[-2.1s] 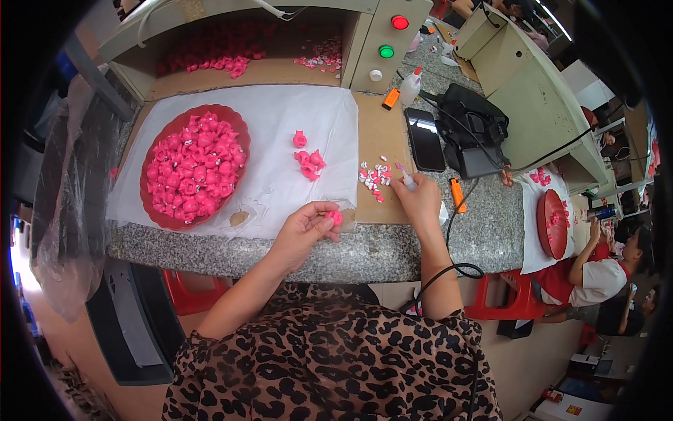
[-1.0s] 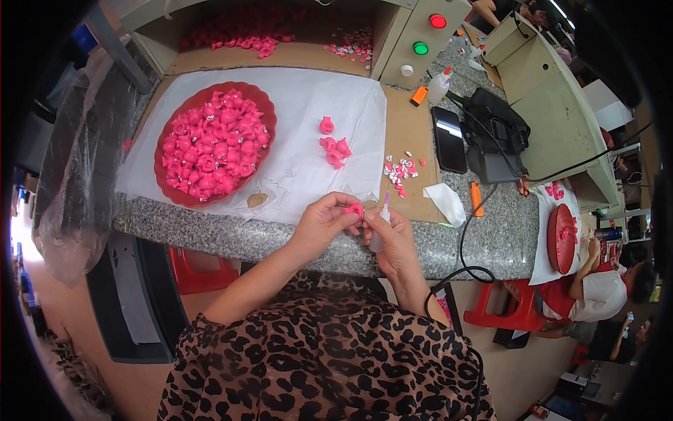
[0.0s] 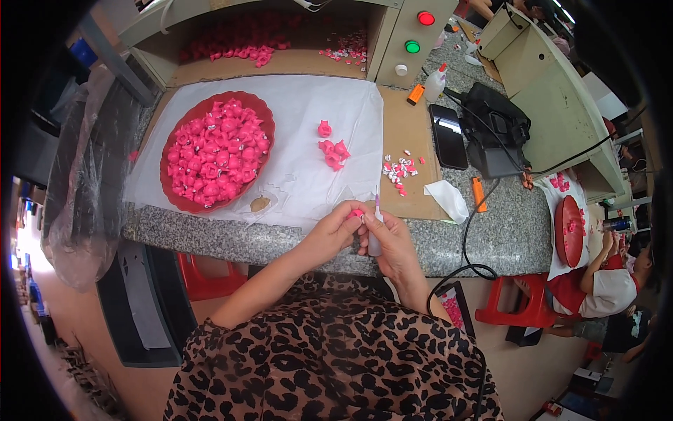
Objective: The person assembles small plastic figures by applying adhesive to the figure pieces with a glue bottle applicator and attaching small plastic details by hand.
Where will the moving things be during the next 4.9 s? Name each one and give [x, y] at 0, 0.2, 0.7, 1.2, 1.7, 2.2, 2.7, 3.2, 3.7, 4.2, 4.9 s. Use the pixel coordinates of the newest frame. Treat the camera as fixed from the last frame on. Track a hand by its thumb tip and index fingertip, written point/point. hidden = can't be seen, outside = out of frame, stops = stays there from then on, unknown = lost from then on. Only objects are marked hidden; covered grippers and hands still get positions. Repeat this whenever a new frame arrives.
small glue bottle with purple nozzle: [375, 232] [374, 232] [373, 232] [375, 232] [377, 231] [379, 233] [378, 232] [379, 219] [392, 215] [386, 221] [387, 221]
pink plastic figure: [357, 213] [357, 213] [357, 213] [360, 214] [355, 212] [309, 184] hidden hidden hidden hidden hidden
pink plastic figure: [334, 162] [334, 162] [334, 162] [334, 162] [334, 162] [334, 162] [332, 161] [332, 192] [336, 195] stops
left hand: [362, 219]/[373, 215] [362, 218]/[371, 217] [361, 217]/[371, 219] [364, 217]/[372, 220] [359, 221]/[366, 216] [298, 186]/[315, 180] [338, 163]/[316, 160] [332, 199]/[338, 183] [342, 206]/[339, 193] stops
right hand: [370, 217]/[363, 220] [371, 215]/[361, 221] [371, 215]/[362, 220] [373, 215]/[365, 220] [370, 212]/[365, 220] [372, 214]/[371, 223] [386, 212]/[370, 217] [384, 214]/[378, 204] [391, 216]/[396, 208] [380, 221]/[390, 214] [380, 220]/[390, 214]

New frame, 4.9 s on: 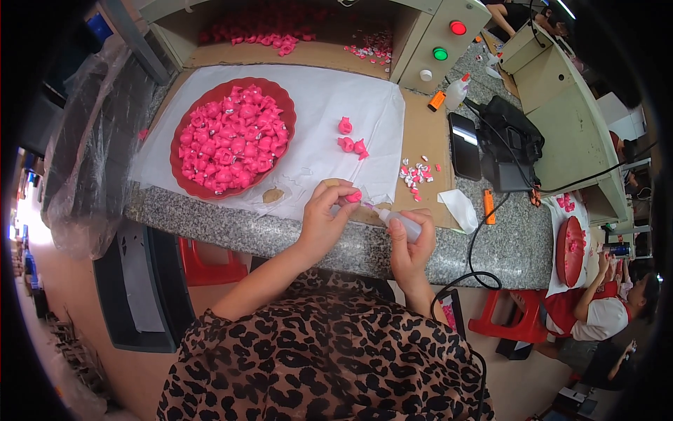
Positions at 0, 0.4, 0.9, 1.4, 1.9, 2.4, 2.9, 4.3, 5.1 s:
small glue bottle with purple nozzle: [401, 224] [404, 222] [409, 217] [405, 216] [406, 216] [405, 217] [405, 219] [401, 215] [430, 198]
pink plastic figure: [353, 196] [353, 196] [354, 196] [352, 205] [352, 206] [352, 205] [352, 202] [344, 194] [365, 208]
left hand: [357, 206]/[357, 194] [356, 206]/[356, 194] [352, 204]/[361, 190] [350, 209]/[365, 198] [350, 210]/[365, 198] [351, 209]/[364, 197] [348, 209]/[362, 196] [346, 205]/[346, 193] [369, 219]/[367, 203]
right hand: [394, 223]/[404, 218] [399, 222]/[407, 217] [409, 216]/[412, 213] [401, 214]/[406, 210] [401, 215]/[405, 210] [400, 216]/[406, 212] [399, 219]/[405, 215] [401, 215]/[404, 210] [419, 195]/[430, 204]

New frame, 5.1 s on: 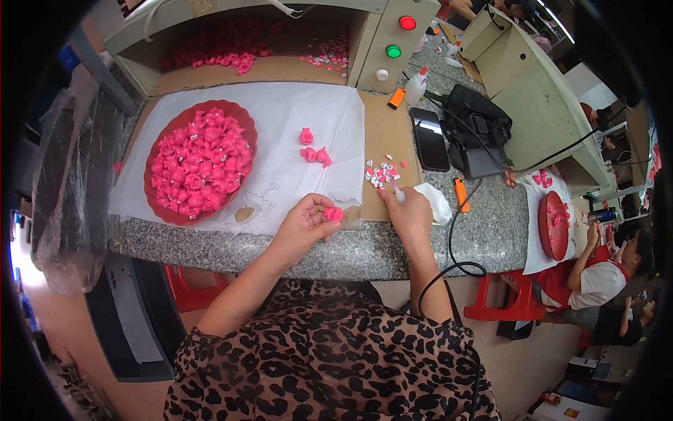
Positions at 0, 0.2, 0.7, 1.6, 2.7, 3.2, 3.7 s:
small glue bottle with purple nozzle: [400, 195] [400, 197] [400, 196] [373, 219] [365, 220] [363, 226] [363, 228]
left hand: [339, 224]/[335, 209] [338, 227]/[339, 206] [338, 228]/[342, 206] [335, 219]/[339, 209] [338, 221]/[340, 212] [340, 221]/[352, 219] [341, 226]/[352, 223]
right hand: [388, 194]/[401, 201] [387, 199]/[399, 203] [385, 198]/[397, 200] [356, 215]/[354, 217] [347, 217]/[343, 217] [349, 219]/[342, 222] [348, 221]/[342, 227]

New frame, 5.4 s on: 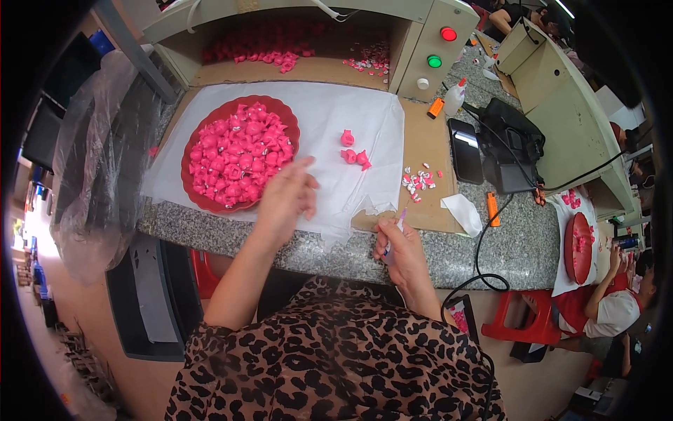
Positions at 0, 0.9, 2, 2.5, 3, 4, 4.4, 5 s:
small glue bottle with purple nozzle: [395, 232] [408, 216] [396, 232] [399, 231] [402, 229] [407, 219] stops
pink plastic figure: [349, 157] [346, 196] [352, 209] [352, 208] [351, 208] [351, 213] stops
left hand: [304, 172]/[314, 165] [346, 202]/[353, 192] [359, 219]/[358, 204] [359, 218]/[357, 205] [358, 218]/[357, 205] [351, 219]/[358, 209] stops
right hand: [385, 222]/[382, 232] [408, 219]/[413, 206] [389, 234]/[402, 227] [391, 232]/[402, 226] [395, 230]/[405, 224] [402, 219]/[407, 214] stops

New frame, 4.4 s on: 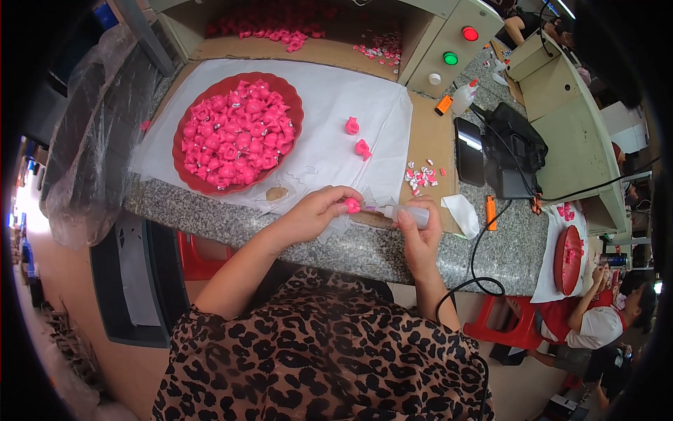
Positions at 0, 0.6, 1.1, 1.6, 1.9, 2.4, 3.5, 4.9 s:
small glue bottle with purple nozzle: [409, 215] [407, 217] [405, 221] [405, 222] [403, 222] [400, 229] [456, 185] [415, 224]
pink plastic figure: [352, 205] [353, 205] [352, 202] [351, 202] [350, 202] [350, 205] [372, 208] [371, 214]
left hand: [348, 211]/[361, 202] [351, 211]/[359, 202] [349, 209]/[357, 199] [353, 209]/[356, 198] [352, 212]/[353, 199] [356, 216]/[348, 203] [377, 221]/[373, 205] [372, 220]/[377, 209]
right hand: [403, 215]/[408, 210] [402, 217]/[408, 212] [398, 222]/[407, 217] [399, 223]/[407, 220] [399, 222]/[404, 220] [392, 228]/[400, 226] [442, 184]/[446, 187] [392, 216]/[392, 213]

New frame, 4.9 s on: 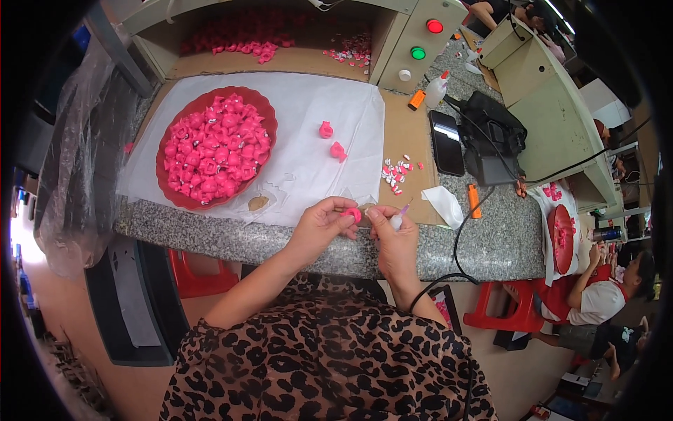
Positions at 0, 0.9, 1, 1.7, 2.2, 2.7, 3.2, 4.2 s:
small glue bottle with purple nozzle: [396, 220] [388, 223] [388, 224] [386, 224] [383, 221] [382, 229] stops

